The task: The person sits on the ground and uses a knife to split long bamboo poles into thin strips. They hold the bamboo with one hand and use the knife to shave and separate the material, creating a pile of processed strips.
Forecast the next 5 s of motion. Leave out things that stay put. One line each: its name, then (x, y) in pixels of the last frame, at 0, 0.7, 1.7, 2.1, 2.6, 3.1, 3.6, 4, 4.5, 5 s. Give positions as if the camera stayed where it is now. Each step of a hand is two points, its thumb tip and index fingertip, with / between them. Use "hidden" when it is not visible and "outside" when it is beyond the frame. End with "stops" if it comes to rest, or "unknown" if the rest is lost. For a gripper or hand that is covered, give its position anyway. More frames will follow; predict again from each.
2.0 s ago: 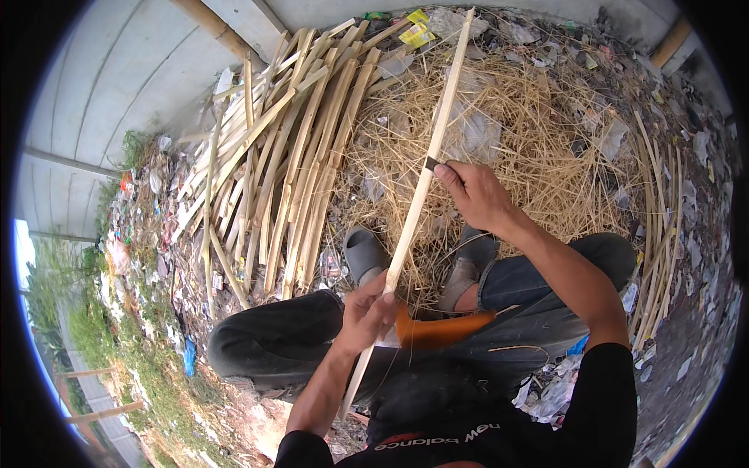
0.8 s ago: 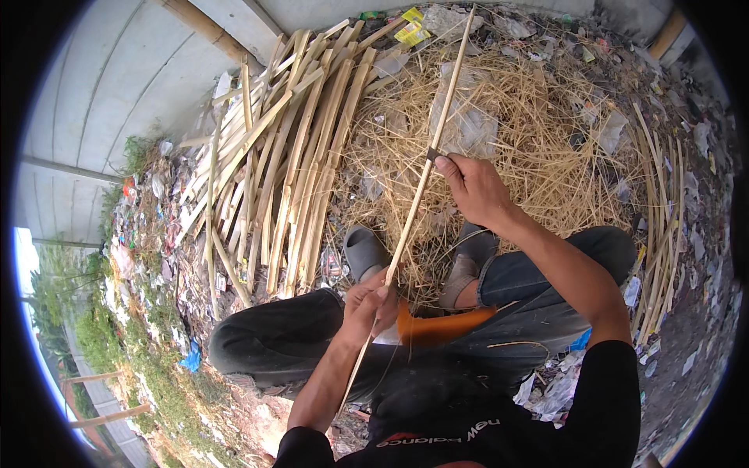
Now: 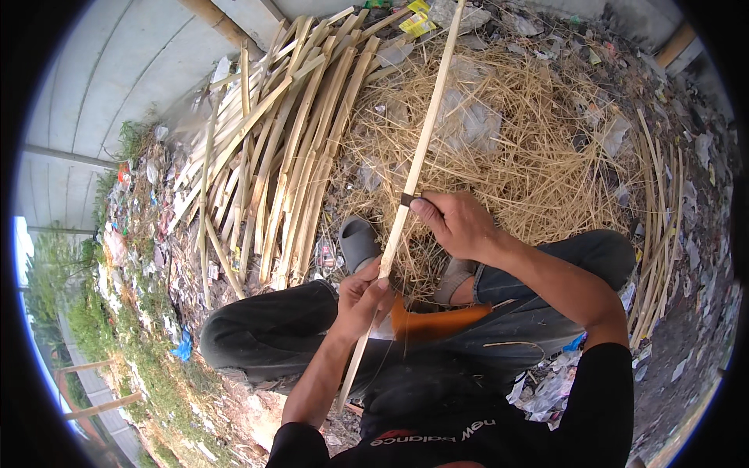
long pale bamboo strip: (403, 213) (413, 202) (408, 208) (415, 203) (370, 211) (395, 203) (416, 208) (376, 215) (380, 212) (389, 212)
blue-handled utility knife: (431, 207) (450, 183) (423, 248) (425, 253) (428, 227) (422, 237) (419, 264) (410, 298) (406, 259) (411, 255)
left hand: (386, 281)/(394, 256) (395, 289)/(388, 263) (395, 284)/(382, 258) (397, 286)/(387, 260) (373, 272)/(367, 251) (391, 276)/(376, 249) (398, 281)/(388, 256) (375, 268)/(372, 245) (385, 271)/(380, 256) (394, 272)/(385, 250)
right hand: (416, 207)/(429, 214) (435, 178)/(446, 194) (402, 252)/(422, 255) (402, 257)/(427, 269) (406, 253)/(420, 251) (396, 251)/(406, 249) (406, 267)/(413, 254) (401, 308)/(409, 296) (398, 267)/(412, 263) (398, 255)/(403, 256)

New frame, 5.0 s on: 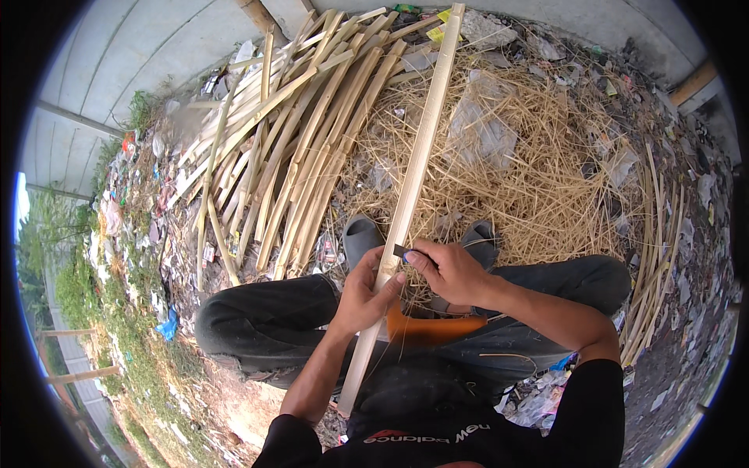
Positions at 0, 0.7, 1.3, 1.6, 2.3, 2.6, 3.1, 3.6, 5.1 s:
long pale bamboo strip: (404, 214) (408, 221) (398, 222) (401, 222) (391, 225) (407, 234) (391, 232) stops
blue-handled utility knife: (421, 259) (411, 278) (408, 279) (408, 282) (413, 265) (412, 275) (411, 262) (406, 278) (408, 276)
left hand: (403, 274)/(395, 251) (394, 263)/(394, 272) (381, 260)/(389, 265) (382, 263)/(392, 273) (372, 259)/(387, 266) (382, 258)/(389, 272) (369, 255)/(386, 253) (374, 257)/(386, 257) (376, 260)/(376, 249)
right hand: (410, 257)/(413, 259) (398, 289)/(418, 282) (390, 305)/(410, 279) (392, 301)/(408, 284) (390, 283)/(408, 271) (400, 283)/(411, 281) (400, 275)/(412, 266) (386, 294)/(409, 289) (390, 290)/(410, 283)

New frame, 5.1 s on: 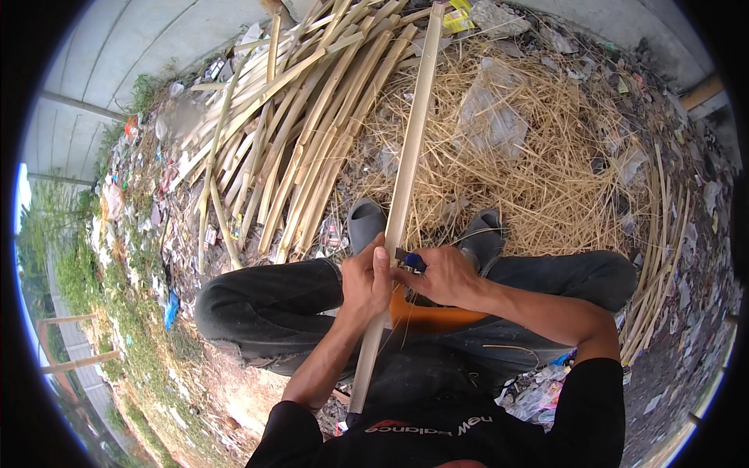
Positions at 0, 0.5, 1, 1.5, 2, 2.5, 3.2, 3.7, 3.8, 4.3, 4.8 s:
long pale bamboo strip: (398, 211) (400, 209) (410, 211) (404, 225) (402, 209) (403, 206) (394, 209) (412, 210) (414, 213) (398, 206) (404, 204)
blue-handled utility knife: (414, 262) (425, 248) (417, 261) (427, 274) (431, 240) (426, 255) (427, 258) (412, 268) (412, 274) (424, 233) (425, 233)
left hand: (383, 245)/(382, 233) (381, 247)/(381, 232) (390, 254)/(389, 237) (369, 242)/(388, 237) (371, 241)/(385, 230) (385, 249)/(382, 234) (367, 242)/(377, 230) (384, 250)/(388, 237) (382, 249)/(390, 237) (395, 259)/(381, 231) (399, 268)/(385, 236)
right hand: (395, 276)/(416, 269) (397, 264)/(417, 253) (407, 265)/(413, 258) (418, 299)/(429, 288) (414, 248)/(431, 251) (401, 266)/(411, 256) (405, 266)/(407, 252) (410, 273)/(412, 258) (410, 278)/(413, 263) (417, 243)/(430, 241) (417, 247)/(435, 242)

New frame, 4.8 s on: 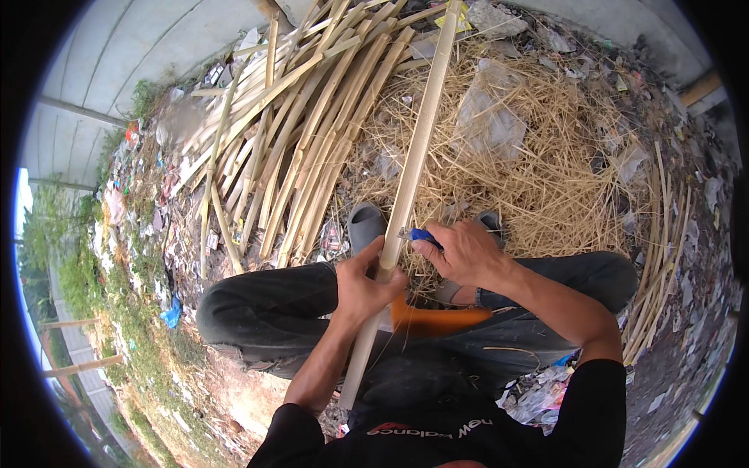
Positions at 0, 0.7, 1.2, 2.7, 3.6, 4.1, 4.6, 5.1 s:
long pale bamboo strip: (403, 208) (412, 212) (407, 202) (444, 228) (466, 213) (452, 221) (400, 219) (401, 224)
blue-handled utility knife: (424, 236) (447, 193) (519, 135) (522, 131) (550, 137) (510, 159) (439, 207) (443, 189)
left hand: (398, 271)/(384, 241) (400, 278)/(390, 248) (398, 281)/(392, 246) (407, 306)/(410, 274) (400, 320)/(409, 283) (418, 296)/(417, 263) (399, 268)/(393, 235) (394, 279)/(384, 244)
right hand: (416, 251)/(434, 246) (442, 196)/(460, 200) (515, 133)/(513, 157) (511, 125)/(517, 151) (557, 106)/(531, 108) (497, 136)/(473, 139) (427, 213)/(444, 217) (425, 200)/(444, 203)

